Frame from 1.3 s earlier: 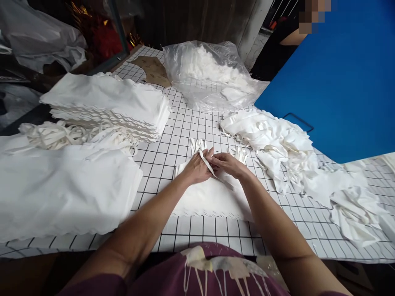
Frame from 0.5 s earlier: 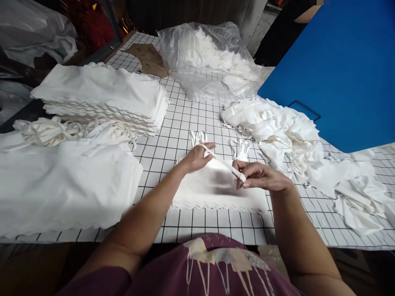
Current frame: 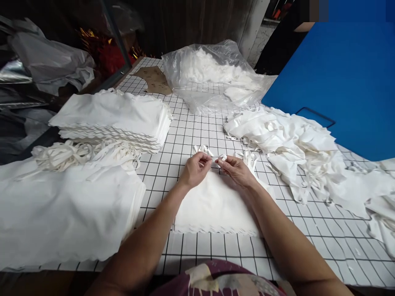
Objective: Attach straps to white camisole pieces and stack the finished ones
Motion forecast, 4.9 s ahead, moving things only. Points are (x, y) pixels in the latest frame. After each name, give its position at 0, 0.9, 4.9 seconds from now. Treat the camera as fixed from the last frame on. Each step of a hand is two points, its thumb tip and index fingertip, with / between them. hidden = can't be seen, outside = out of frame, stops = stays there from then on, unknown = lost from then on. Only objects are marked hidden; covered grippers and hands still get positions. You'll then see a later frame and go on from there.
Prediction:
left hand: (213, 162)/(211, 162) (211, 186)/(208, 184) unknown
right hand: (219, 161)/(217, 164) (216, 179)/(218, 181) (106, 76)/(134, 85)

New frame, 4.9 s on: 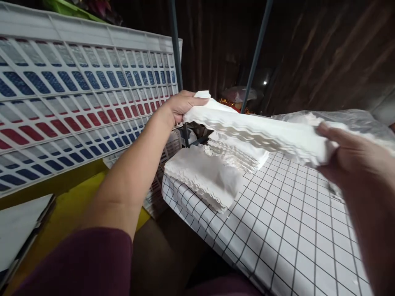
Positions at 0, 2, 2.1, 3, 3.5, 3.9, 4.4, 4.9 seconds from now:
white camisole with straps: hidden hidden outside (344, 246) (342, 257) (365, 285) (384, 279) (369, 291)
right hand: (314, 129)/(311, 131) outside outside outside (338, 274)/(337, 276) (384, 285)/(378, 258) outside outside/(383, 281)

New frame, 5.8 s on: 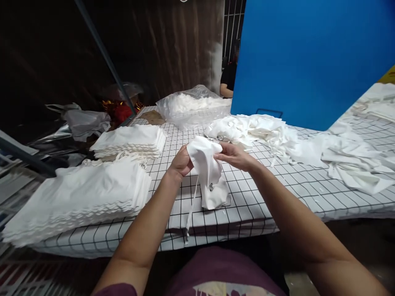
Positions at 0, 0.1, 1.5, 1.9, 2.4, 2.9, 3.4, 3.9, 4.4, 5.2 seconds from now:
white camisole with straps: (208, 171) (209, 170) (225, 175) (238, 168) (220, 187) (216, 187) (225, 197) (231, 198) (232, 97) (221, 133)
left hand: (201, 147)/(202, 146) (200, 148)/(202, 147) (223, 162)/(228, 153) (201, 172)/(202, 170) (196, 182)/(195, 185) unknown
right hand: (216, 155)/(212, 150) (216, 150)/(214, 152) (236, 140)/(230, 142) (274, 123)/(261, 124) (262, 181)/(261, 182) (253, 170)/(259, 176) (269, 187)/(275, 199) (274, 187)/(282, 195) (298, 73)/(302, 73) (261, 128)/(264, 129)

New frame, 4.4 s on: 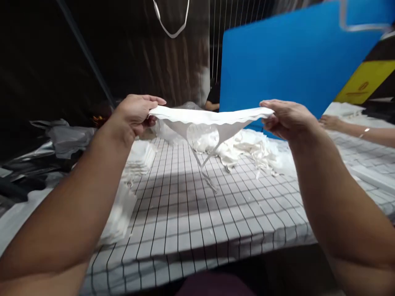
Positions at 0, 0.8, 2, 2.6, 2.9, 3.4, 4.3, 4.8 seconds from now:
white camisole with straps: (210, 121) (204, 150) (215, 204) (210, 205) (206, 202) stops
left hand: (157, 105)/(162, 103) (171, 148)/(171, 147) (211, 199)/(214, 193) (232, 184)/(232, 180) (230, 182)/(232, 181) (226, 180)/(234, 169) (243, 187)/(241, 185) (231, 176)/(229, 178)
right hand: (261, 103)/(263, 103) (241, 145)/(243, 146) (236, 175)/(236, 177) (219, 155)/(221, 159) (255, 199)/(248, 203) (259, 193)/(247, 198) (242, 174)/(244, 173) (231, 157)/(232, 153)

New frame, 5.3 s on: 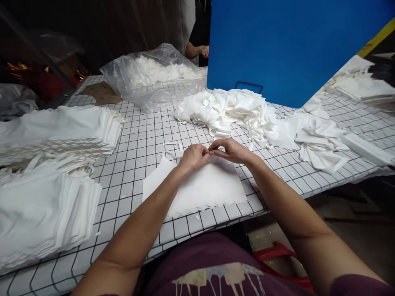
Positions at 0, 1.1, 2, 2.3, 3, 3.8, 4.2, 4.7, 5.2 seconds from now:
left hand: (209, 154)/(209, 158) (210, 171)/(207, 172) (210, 171)/(207, 173) (211, 169)/(208, 172) (209, 172)/(206, 162) (212, 171)/(213, 160) stops
right hand: (210, 153)/(209, 154) (209, 167)/(211, 168) (209, 166)/(211, 169) (210, 165)/(215, 170) (210, 130)/(207, 130) (217, 142)/(214, 133) (222, 134)/(219, 134) (211, 135)/(211, 134) (208, 139)/(205, 134)

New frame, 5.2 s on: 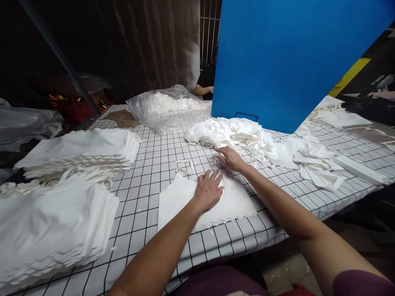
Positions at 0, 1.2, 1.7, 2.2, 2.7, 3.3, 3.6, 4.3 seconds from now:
white camisole with straps: (206, 200) (204, 206) (202, 207) (202, 205) (196, 206) stops
left hand: (223, 187)/(224, 177) (187, 191)/(189, 180) (187, 190)/(186, 176) (187, 190)/(186, 174) (175, 178)/(171, 168) (179, 180)/(177, 181) (177, 182)/(178, 184) (185, 193)/(182, 192)
right hand: (217, 157)/(214, 153) (198, 193)/(202, 197) (182, 186)/(197, 183) (222, 202)/(222, 204) (182, 172)/(183, 172) (179, 176)/(181, 174) (180, 180)/(181, 180) (183, 186)/(186, 185)

